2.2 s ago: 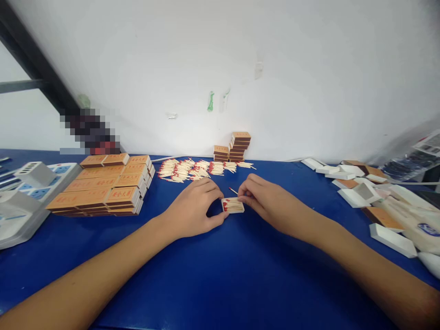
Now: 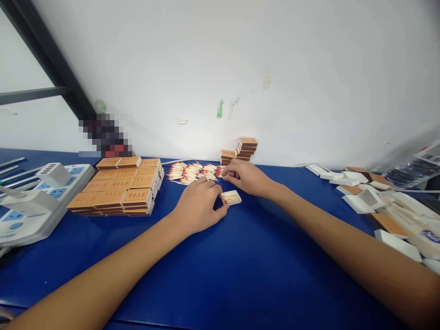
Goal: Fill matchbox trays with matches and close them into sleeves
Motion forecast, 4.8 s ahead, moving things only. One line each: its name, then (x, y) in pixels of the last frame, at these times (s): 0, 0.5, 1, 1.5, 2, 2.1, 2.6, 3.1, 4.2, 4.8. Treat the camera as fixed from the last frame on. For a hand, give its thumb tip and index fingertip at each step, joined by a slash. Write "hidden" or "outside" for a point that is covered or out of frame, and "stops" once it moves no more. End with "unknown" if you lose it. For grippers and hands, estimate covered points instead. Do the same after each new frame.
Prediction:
matchbox tray filled with matches: (231, 198) (230, 196) (230, 196) (229, 197) (229, 197) (230, 196) (231, 198) (236, 202) stops
small bunch of matches: hidden (228, 182) (228, 182) (228, 181) (228, 181) (230, 184) (229, 193) hidden hidden hidden
left hand: (227, 204)/(220, 199) (226, 203)/(220, 198) (225, 203)/(219, 199) (225, 202)/(219, 197) (225, 203)/(219, 197) (225, 203)/(219, 197) (226, 204)/(220, 198) (234, 208)/(225, 199) (230, 202)/(230, 205) (233, 209)/(233, 203)
right hand: (226, 176)/(224, 178) (233, 180)/(235, 184) (229, 175)/(232, 177) (230, 178)/(232, 180) (232, 179)/(235, 183) (236, 182)/(239, 186) (235, 193)/(237, 197) (241, 197)/(242, 199) (246, 200)/(243, 201) (244, 198)/(244, 201)

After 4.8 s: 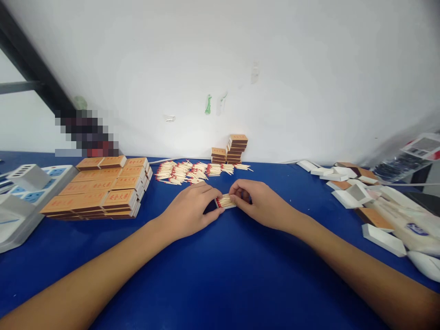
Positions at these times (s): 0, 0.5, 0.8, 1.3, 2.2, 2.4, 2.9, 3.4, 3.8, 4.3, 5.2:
matchbox tray filled with matches: (226, 202) (226, 203) (224, 201) (225, 199) (228, 203) (230, 206) (229, 205) (229, 207) (235, 220) (231, 209) (234, 216)
red-tipped match: hidden hidden (217, 180) (235, 189) hidden hidden hidden hidden hidden hidden hidden
small bunch of matches: hidden hidden hidden hidden hidden (231, 173) (233, 180) (241, 196) (238, 199) (233, 205) hidden
red-tipped match: hidden hidden hidden hidden hidden hidden hidden (243, 207) (243, 207) (241, 203) (240, 196)
left hand: (221, 209)/(222, 203) (220, 209)/(222, 204) (218, 207)/(219, 199) (221, 208)/(217, 199) (224, 211)/(221, 201) (225, 214)/(223, 204) (224, 212)/(223, 202) (225, 214)/(223, 203) (230, 228)/(230, 217) (226, 216)/(225, 207) (230, 226)/(227, 214)
right hand: (233, 197)/(233, 200) (219, 177)/(216, 178) (221, 177)/(223, 181) (242, 189)/(243, 192) (237, 195)/(235, 198) (235, 176)/(235, 176) (240, 181)/(244, 183) (248, 193)/(250, 198) (244, 196)/(246, 197) (241, 202)/(242, 207) (242, 189)/(238, 193)

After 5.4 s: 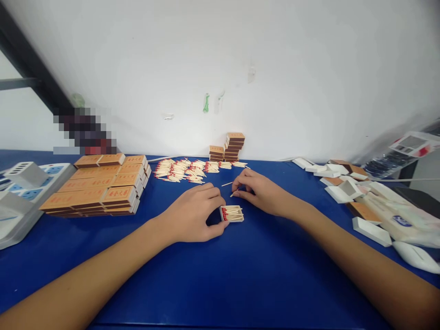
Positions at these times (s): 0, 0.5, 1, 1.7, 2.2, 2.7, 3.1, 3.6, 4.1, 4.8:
matchbox tray filled with matches: (232, 214) (230, 212) (226, 205) (226, 197) (226, 198) (226, 201) (226, 200) (227, 204) stops
red-tipped match: (227, 184) (226, 188) (236, 185) hidden hidden hidden hidden hidden hidden hidden
left hand: (228, 222)/(225, 211) (226, 218)/(224, 210) (222, 211)/(220, 203) (222, 204)/(220, 196) (222, 206)/(220, 198) (222, 208)/(221, 200) (222, 208)/(220, 198) (223, 211)/(224, 201) stops
right hand: (235, 192)/(234, 194) (228, 186)/(230, 188) (238, 185)/(230, 185) (228, 188)/(227, 189) (227, 195)/(228, 198) (229, 200)/(229, 201) (233, 200)/(235, 204) (232, 200)/(232, 203) (231, 201)/(227, 202) (234, 197)/(234, 198)

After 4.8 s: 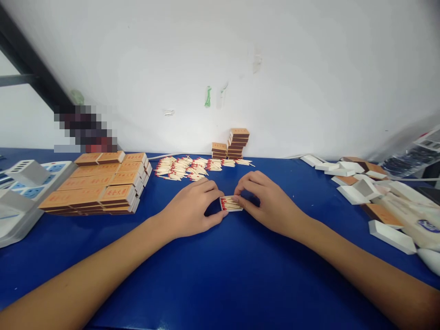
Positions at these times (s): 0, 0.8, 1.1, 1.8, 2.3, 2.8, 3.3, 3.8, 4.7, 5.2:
red-tipped match: hidden hidden (228, 164) (238, 188) hidden hidden hidden hidden hidden hidden
right hand: (237, 197)/(237, 198) (241, 179)/(239, 182) (231, 166)/(228, 166) (243, 187)/(246, 189) (233, 197)/(233, 199) (237, 200)/(235, 200) (237, 199)/(236, 201) (234, 200)/(235, 203) (237, 204)/(232, 207) (256, 183)/(254, 185)

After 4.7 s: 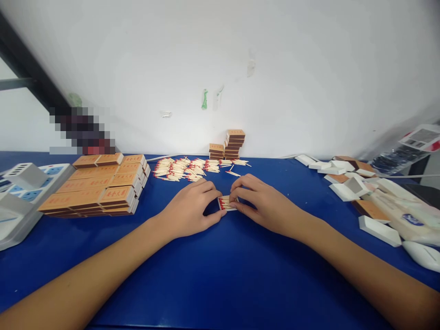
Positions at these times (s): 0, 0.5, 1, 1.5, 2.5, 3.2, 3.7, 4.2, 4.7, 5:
matchbox tray filled with matches: (228, 204) (228, 201) (226, 199) (225, 197) (225, 194) (228, 193) hidden hidden hidden hidden
orange matchbox sleeve: (236, 133) (236, 133) (236, 133) (233, 132) (248, 193) (243, 192) (233, 197) (152, 146) (130, 156) (129, 155)
left hand: (225, 211)/(224, 201) (223, 209)/(222, 198) (222, 206)/(222, 197) (220, 205)/(220, 195) (220, 202)/(218, 193) (225, 204)/(228, 190) (227, 210)/(227, 193) (149, 153)/(142, 141) (125, 161)/(121, 146) (138, 152)/(133, 147)
right hand: (234, 203)/(229, 205) (252, 182)/(250, 184) (298, 162)/(303, 164) (225, 131)/(242, 126) (249, 203)/(248, 193) (243, 202)/(241, 188) (241, 208)/(232, 186) (246, 193)/(240, 179) (247, 194)/(240, 184) (246, 194)/(240, 185)

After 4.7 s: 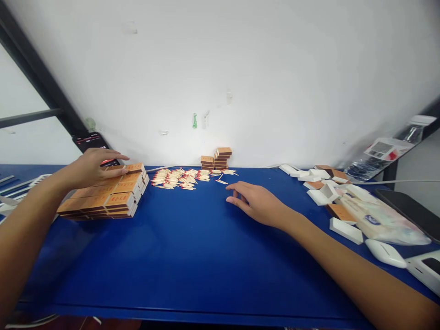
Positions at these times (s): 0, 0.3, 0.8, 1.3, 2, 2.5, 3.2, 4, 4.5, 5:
empty white matchbox tray: hidden hidden (288, 168) (287, 170) (209, 209) (214, 208) (207, 202) (208, 205) (206, 202) (203, 205)
small bunch of matches: (222, 182) (222, 182) (222, 182) (222, 182) (222, 182) (220, 184) (231, 201) (214, 205) hidden hidden
left hand: (129, 171)/(127, 159) (140, 164)/(137, 160) (200, 194)/(199, 197) (195, 198)/(195, 199) (209, 224)/(214, 200) (213, 221)/(209, 210) (202, 211)/(203, 203) (205, 214)/(207, 205) (203, 211)/(203, 202) (202, 214)/(204, 204)
right hand: (229, 199)/(226, 191) (229, 199)/(226, 192) (255, 179)/(256, 181) (283, 173)/(288, 172) (225, 207)/(214, 211) (224, 183)/(226, 186) (237, 199)/(238, 204) (222, 205)/(222, 209) (225, 215)/(230, 215) (223, 180)/(224, 181)

